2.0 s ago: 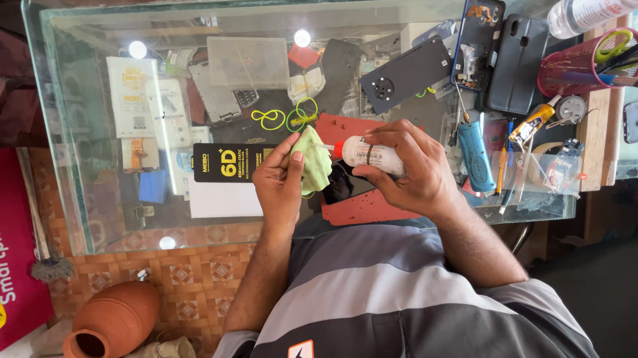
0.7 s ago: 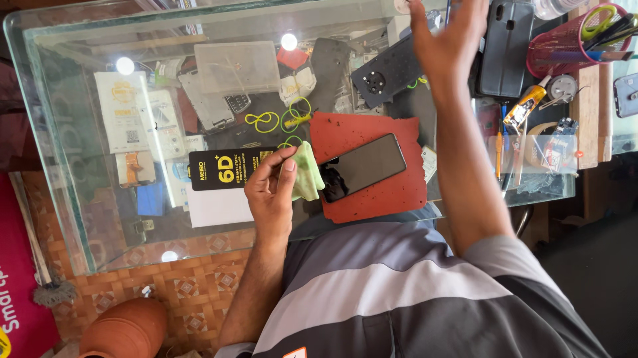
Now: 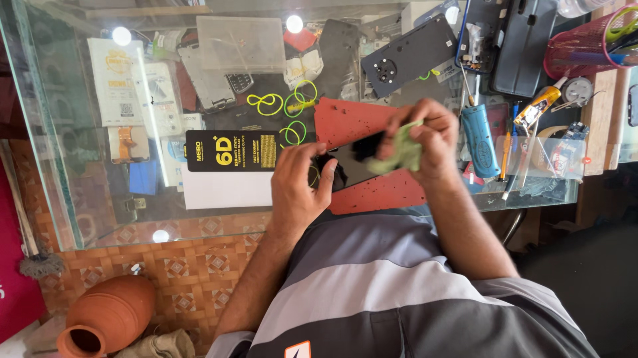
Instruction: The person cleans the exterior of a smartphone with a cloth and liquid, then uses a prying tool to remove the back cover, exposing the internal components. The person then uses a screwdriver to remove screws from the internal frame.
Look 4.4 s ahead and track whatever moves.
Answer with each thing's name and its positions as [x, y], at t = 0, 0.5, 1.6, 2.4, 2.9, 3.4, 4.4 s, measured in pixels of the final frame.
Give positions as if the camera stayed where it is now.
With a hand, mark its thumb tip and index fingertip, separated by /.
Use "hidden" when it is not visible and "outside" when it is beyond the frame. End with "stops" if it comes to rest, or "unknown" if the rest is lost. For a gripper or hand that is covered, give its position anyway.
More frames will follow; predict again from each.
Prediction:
light green cloth: [401, 150] [417, 153] [359, 137] [371, 139] [374, 142] [383, 146] [403, 153]
smartphone with black screen: [357, 163] [363, 162] [364, 158] [363, 158] [366, 161] [365, 160] [374, 168]
left hand: [334, 161]/[322, 148] [362, 204]/[339, 151] [350, 179]/[339, 153] [351, 181]/[340, 154] [351, 185]/[339, 156] [351, 185]/[340, 156] [349, 190]/[348, 157]
right hand: [408, 127]/[408, 129] [416, 134]/[419, 137] [366, 152]/[355, 135] [377, 155]/[364, 137] [375, 158]/[371, 143] [373, 163]/[370, 143] [403, 170]/[398, 155]

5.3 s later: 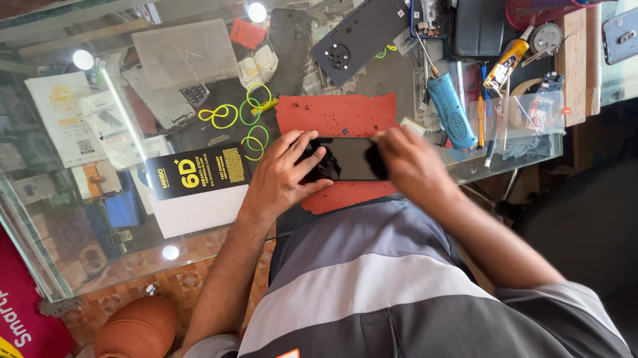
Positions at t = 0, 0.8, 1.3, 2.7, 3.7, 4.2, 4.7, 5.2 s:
light green cloth: hidden [391, 166] [345, 180] [370, 156] [340, 144] [333, 160] [341, 173] [340, 180]
smartphone with black screen: [348, 159] [342, 165] [318, 157] [320, 152] [314, 169] [308, 176] [321, 202] [319, 207]
left hand: [330, 185]/[321, 150] [343, 190]/[330, 145] [350, 173]/[345, 172] [296, 132]/[281, 122] [312, 127]/[299, 119] [306, 140]/[293, 135] [320, 171]/[305, 165] [317, 177]/[300, 173]
right hand: [381, 159]/[376, 145] [403, 158]/[394, 152] [366, 176]/[364, 159] [352, 152]/[357, 145] [329, 136]/[325, 127] [338, 165]/[330, 156] [353, 181]/[345, 169] [353, 188]/[343, 177]

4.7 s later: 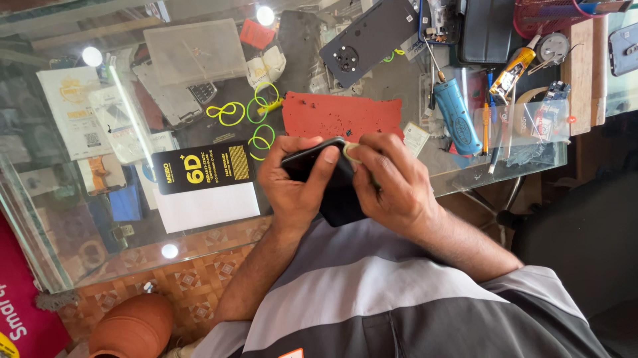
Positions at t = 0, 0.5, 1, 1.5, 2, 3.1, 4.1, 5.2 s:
light green cloth: [351, 152] [350, 159] [350, 172] [374, 192] [372, 188] [359, 180] [370, 184] [395, 181]
smartphone with black screen: [330, 181] [328, 185] [320, 181] [306, 174] [308, 176] [313, 176] [289, 164] [342, 191]
left hand: [330, 151]/[316, 145] [327, 157]/[311, 152] [314, 151]/[299, 144] [283, 147]/[267, 136] [334, 166]/[321, 149] [339, 169]/[330, 159] [282, 147]/[263, 129] [346, 187]/[325, 160]
right hand: [362, 162]/[355, 148] [362, 168]/[353, 154] [358, 182]/[353, 169] [369, 188]/[366, 181] [378, 188]/[371, 183] [370, 183]/[366, 176] [382, 194]/[373, 183] [397, 170]/[399, 170]

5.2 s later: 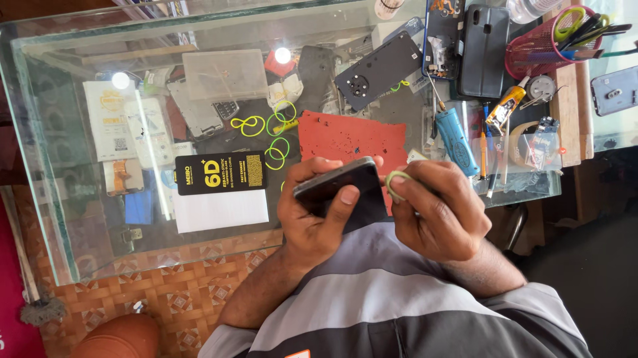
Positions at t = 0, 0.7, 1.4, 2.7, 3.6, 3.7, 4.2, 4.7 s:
light green cloth: [396, 184] [373, 197] [381, 179] [379, 187] [375, 181] [374, 179] [430, 204] [397, 190]
smartphone with black screen: [347, 194] [365, 177] [341, 180] [335, 187] [343, 187] [340, 185] [337, 186] [343, 190]
left hand: [351, 192]/[333, 166] [368, 189]/[367, 153] [351, 166]/[336, 148] [328, 174]/[324, 160] [335, 172]/[329, 160] [334, 170]/[330, 160] [312, 170]/[304, 154] [361, 185]/[351, 169]
right hand: [398, 175]/[400, 173] [374, 192]/[362, 192] [377, 173]/[378, 163] [390, 194]/[388, 178] [387, 189]/[387, 173] [386, 188]/[385, 171] [417, 189]/[419, 182] [389, 178]/[393, 170]

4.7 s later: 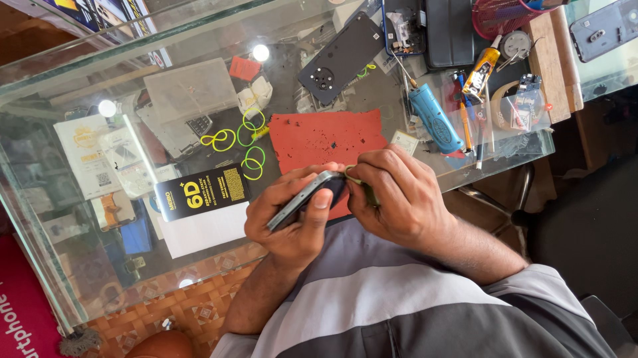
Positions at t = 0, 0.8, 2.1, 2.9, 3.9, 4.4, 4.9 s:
light green cloth: [363, 188] [368, 163] [326, 154] [390, 147] [345, 166] [337, 165] [338, 163]
smartphone with black screen: [307, 199] [302, 168] [319, 164] [331, 158] [326, 173] [321, 177] [320, 176]
left hand: [324, 190]/[311, 176] [263, 158]/[259, 139] [321, 158]/[319, 149] [335, 163]/[319, 151] [344, 171]/[353, 155] [341, 170]/[351, 155] [340, 166]/[347, 151]
right hand: [355, 177]/[354, 169] [349, 183]/[359, 151] [337, 176]/[324, 158] [395, 158]/[379, 141] [355, 180]/[339, 164] [356, 189]/[335, 167] [352, 176]/[335, 162]

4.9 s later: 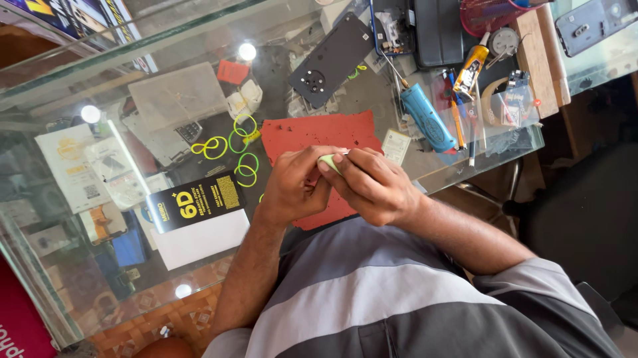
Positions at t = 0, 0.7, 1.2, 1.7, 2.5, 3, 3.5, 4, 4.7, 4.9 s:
light green cloth: [330, 163] [347, 145] [356, 140] [395, 156] [412, 167] [411, 149] [372, 137] [375, 136] [342, 117] [347, 116]
smartphone with black screen: [313, 177] [318, 150] [318, 150] [326, 177] [356, 173] [352, 154] [326, 143] [330, 140] [315, 129] [316, 132]
left hand: [332, 165]/[338, 150] [325, 152]/[323, 140] [319, 152]/[315, 142] [324, 159]/[314, 132] [361, 161]/[345, 142] [370, 145]/[362, 129] [337, 126]/[329, 115] [338, 125]/[334, 111] [330, 118]/[327, 103] [333, 118]/[328, 104]
right hand: [345, 175]/[328, 162] [356, 165]/[342, 144] [361, 149]/[352, 139] [397, 149]/[388, 139] [394, 164]/[397, 150] [396, 142]/[403, 130] [369, 130]/[365, 121] [375, 125]/[373, 119] [349, 123]/[348, 114] [353, 123]/[351, 111]

